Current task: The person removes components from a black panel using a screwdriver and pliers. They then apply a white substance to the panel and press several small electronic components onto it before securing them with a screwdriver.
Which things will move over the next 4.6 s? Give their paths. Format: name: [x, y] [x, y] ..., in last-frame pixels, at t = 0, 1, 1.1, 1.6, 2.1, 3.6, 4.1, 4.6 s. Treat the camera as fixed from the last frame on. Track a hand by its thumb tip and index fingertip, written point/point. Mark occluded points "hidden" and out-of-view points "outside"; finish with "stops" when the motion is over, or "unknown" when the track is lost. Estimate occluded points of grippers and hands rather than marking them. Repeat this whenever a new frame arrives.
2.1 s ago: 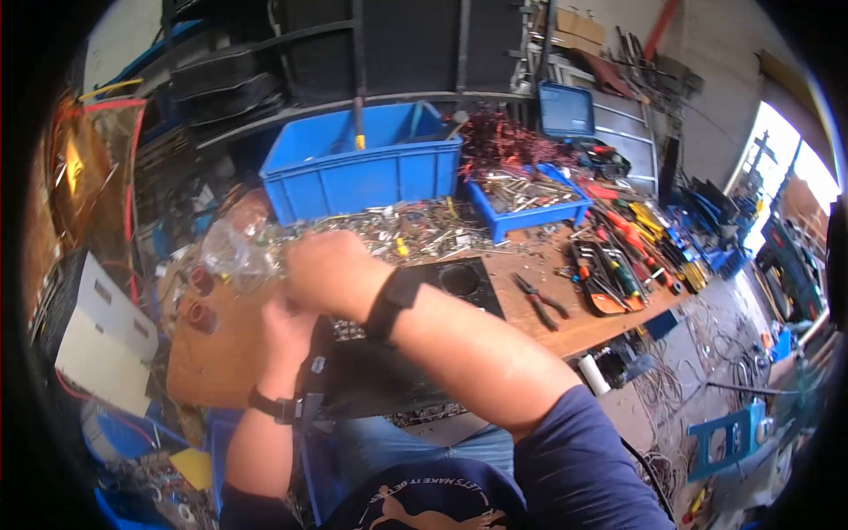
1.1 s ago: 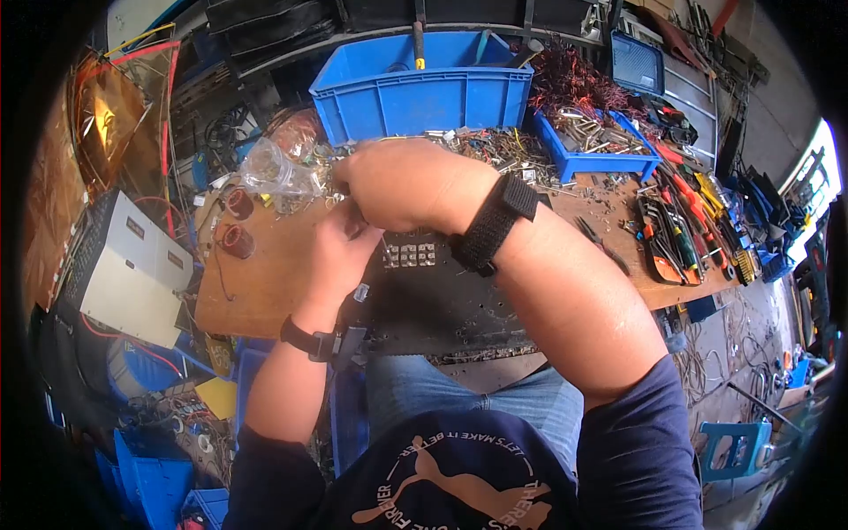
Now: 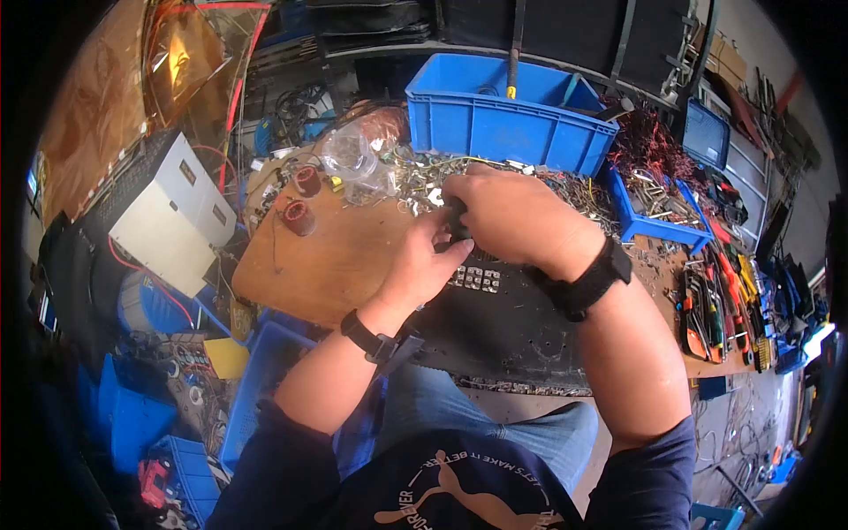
dark green-handled screwdriver: [454, 224] [447, 233] [457, 235] [455, 229] [473, 227] [599, 298] [525, 249] [508, 248]
left hand: [469, 240]/[458, 216] [469, 237]/[461, 212] [471, 240]/[461, 214] [469, 247]/[460, 224] [468, 243]/[464, 212] [454, 215]/[456, 206] [440, 255]/[443, 250] [450, 259]/[452, 252]
right hand: [461, 220]/[466, 200] [466, 212]/[475, 200] [456, 215]/[470, 198] [465, 220]/[465, 201] [478, 207]/[480, 191] [624, 300]/[628, 285] [535, 242]/[540, 221] [514, 239]/[522, 220]

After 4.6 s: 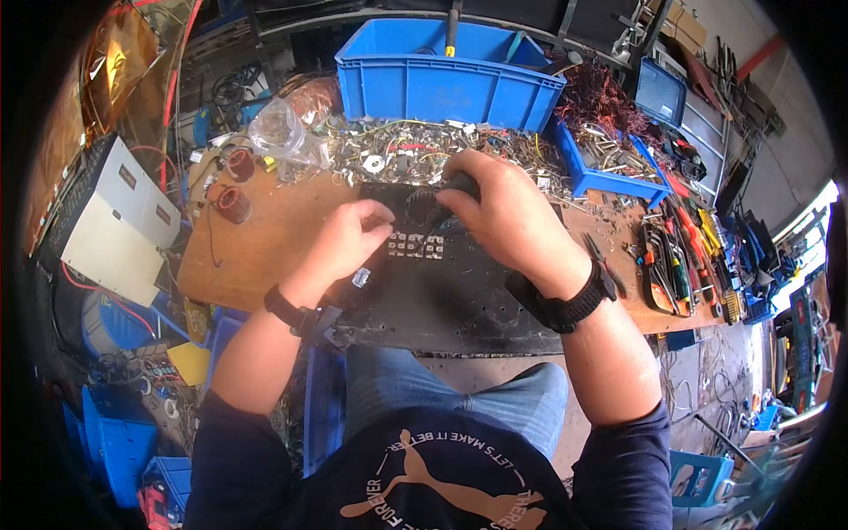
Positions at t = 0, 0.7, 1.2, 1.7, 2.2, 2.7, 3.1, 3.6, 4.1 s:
dark green-handled screwdriver: [444, 209] [398, 213] [407, 206] [415, 199] [407, 206] [423, 201] [405, 199] stops
left hand: [387, 229]/[389, 220] [417, 217]/[419, 206] [420, 211]/[424, 201] [418, 215]/[419, 200] [426, 213]/[415, 197] [423, 209]/[426, 186] [424, 202]/[401, 177] [424, 203]/[405, 170] [423, 203]/[403, 167]
right hand: [450, 199]/[459, 178] [385, 141]/[394, 147] [397, 126]/[399, 141] [383, 138]/[386, 154] [399, 173]/[442, 176] [419, 184]/[451, 177] [413, 175]/[428, 167] [411, 175]/[425, 161] [396, 180]/[415, 158]

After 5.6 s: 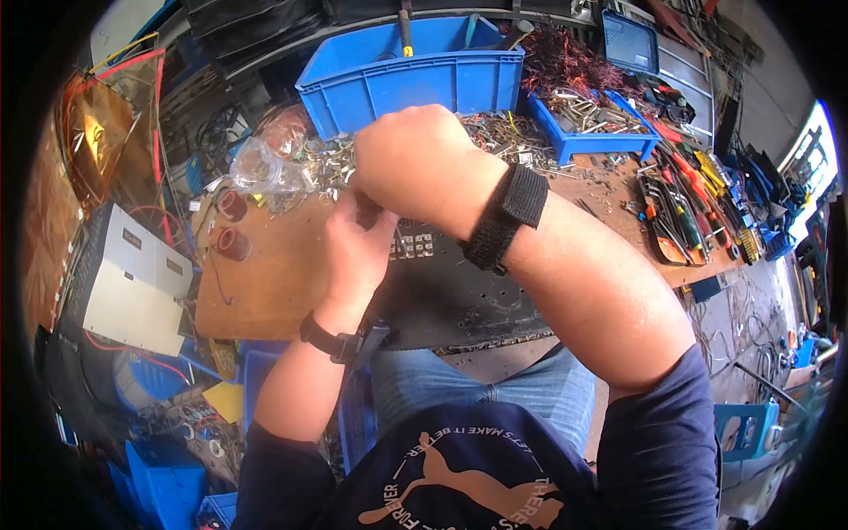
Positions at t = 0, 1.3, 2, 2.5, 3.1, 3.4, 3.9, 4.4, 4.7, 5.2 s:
dark green-handled screwdriver: [370, 212] hidden [377, 208] [382, 196] [376, 211] [375, 212] [379, 212] [447, 172] [490, 215] [571, 285]
left hand: [391, 202]/[377, 181] [397, 203]/[383, 181] [401, 203]/[389, 189] [398, 203]/[383, 184] [404, 209]/[386, 185] [403, 204]/[390, 182] [401, 211]/[382, 186] [343, 254]/[342, 234] [341, 253]/[344, 245] [391, 217]/[398, 212]
right hand: [386, 183]/[385, 166] [384, 197]/[387, 182] [373, 185]/[386, 167] [376, 198]/[378, 172] [390, 184]/[387, 172] [398, 179]/[394, 164] [382, 186]/[392, 167] [470, 156]/[481, 134] [529, 210]/[541, 186] [615, 260]/[611, 259]

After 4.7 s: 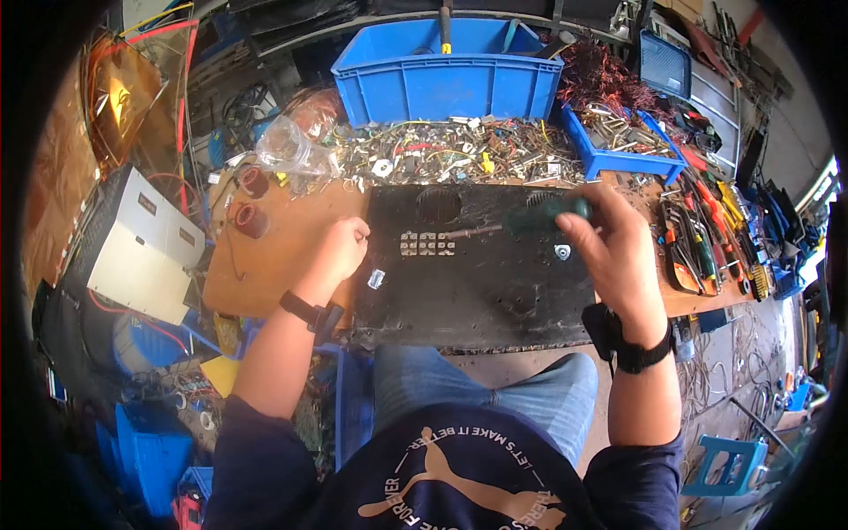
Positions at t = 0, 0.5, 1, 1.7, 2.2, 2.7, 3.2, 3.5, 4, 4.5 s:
dark green-handled screwdriver: [522, 221] [591, 301] [552, 265] [489, 204] [481, 214] [444, 198] [428, 211] [435, 204] [445, 193] [431, 208]
left hand: [361, 242]/[365, 234] [417, 211]/[425, 208] [371, 204]/[374, 199] [379, 241]/[381, 235] [385, 246]/[387, 239] [444, 219]/[441, 196] [447, 210]/[447, 201] [446, 213]/[448, 208] [450, 213]/[445, 194] [449, 210]/[442, 194]
right hand: [561, 221]/[575, 199] [636, 281]/[631, 279] [586, 248]/[594, 235] [500, 182]/[518, 166] [484, 197]/[504, 179] [443, 169]/[449, 153] [427, 123]/[432, 152] [421, 126]/[427, 158] [408, 135]/[427, 167] [425, 175]/[463, 172]

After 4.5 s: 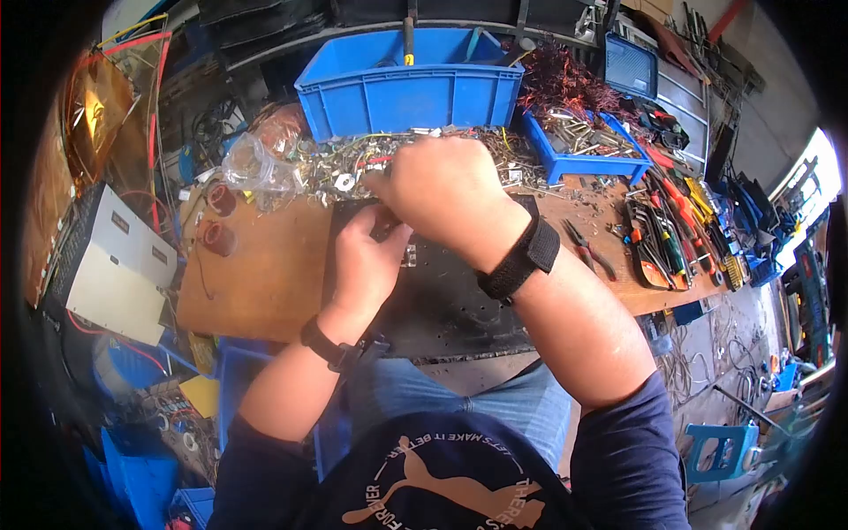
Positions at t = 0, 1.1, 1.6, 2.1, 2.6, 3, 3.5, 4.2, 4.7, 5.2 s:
dark green-handled screwdriver: [387, 223] [389, 205] [391, 210] [393, 214] [386, 213] [382, 219] [384, 221] [384, 219] [385, 218] [388, 205]
left hand: [406, 223]/[399, 208] [413, 216]/[388, 191] [417, 210]/[392, 190] [415, 220]/[396, 187] [406, 212]/[385, 189] [411, 209]/[391, 188] [418, 213]/[403, 195] [417, 215]/[398, 191] [411, 211]/[395, 190] [408, 217]/[397, 196]
right hand: [379, 191]/[416, 186] [390, 194]/[418, 177] [394, 191]/[409, 175] [392, 194]/[405, 176] [381, 196]/[415, 178] [393, 197]/[400, 184] [386, 194]/[388, 174] [409, 203]/[406, 183] [395, 203]/[414, 178] [390, 202]/[402, 178]

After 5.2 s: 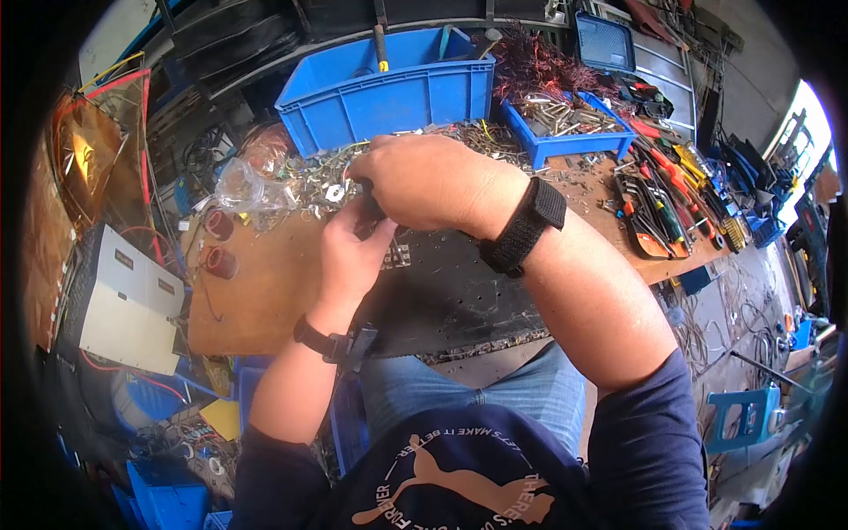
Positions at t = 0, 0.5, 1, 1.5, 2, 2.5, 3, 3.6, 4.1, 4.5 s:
dark green-handled screwdriver: [371, 208] [364, 215] [369, 222] [370, 209] [371, 215] [371, 217] [376, 221] [415, 204] [533, 273] [523, 290]
left hand: [392, 217]/[379, 199] [388, 215]/[375, 198] [398, 217]/[380, 197] [391, 213]/[375, 199] [398, 218]/[384, 197] [397, 210]/[380, 192] [395, 231]/[380, 208] [396, 278]/[397, 268] [401, 279]/[408, 276] [405, 238]/[414, 229]
right hand: [369, 204]/[380, 181] [370, 197]/[376, 180] [385, 202]/[381, 177] [363, 196]/[376, 174] [366, 194]/[369, 176] [378, 194]/[387, 175] [374, 199]/[389, 174] [414, 198]/[421, 179] [541, 291]/[546, 265] [543, 314]/[545, 286]

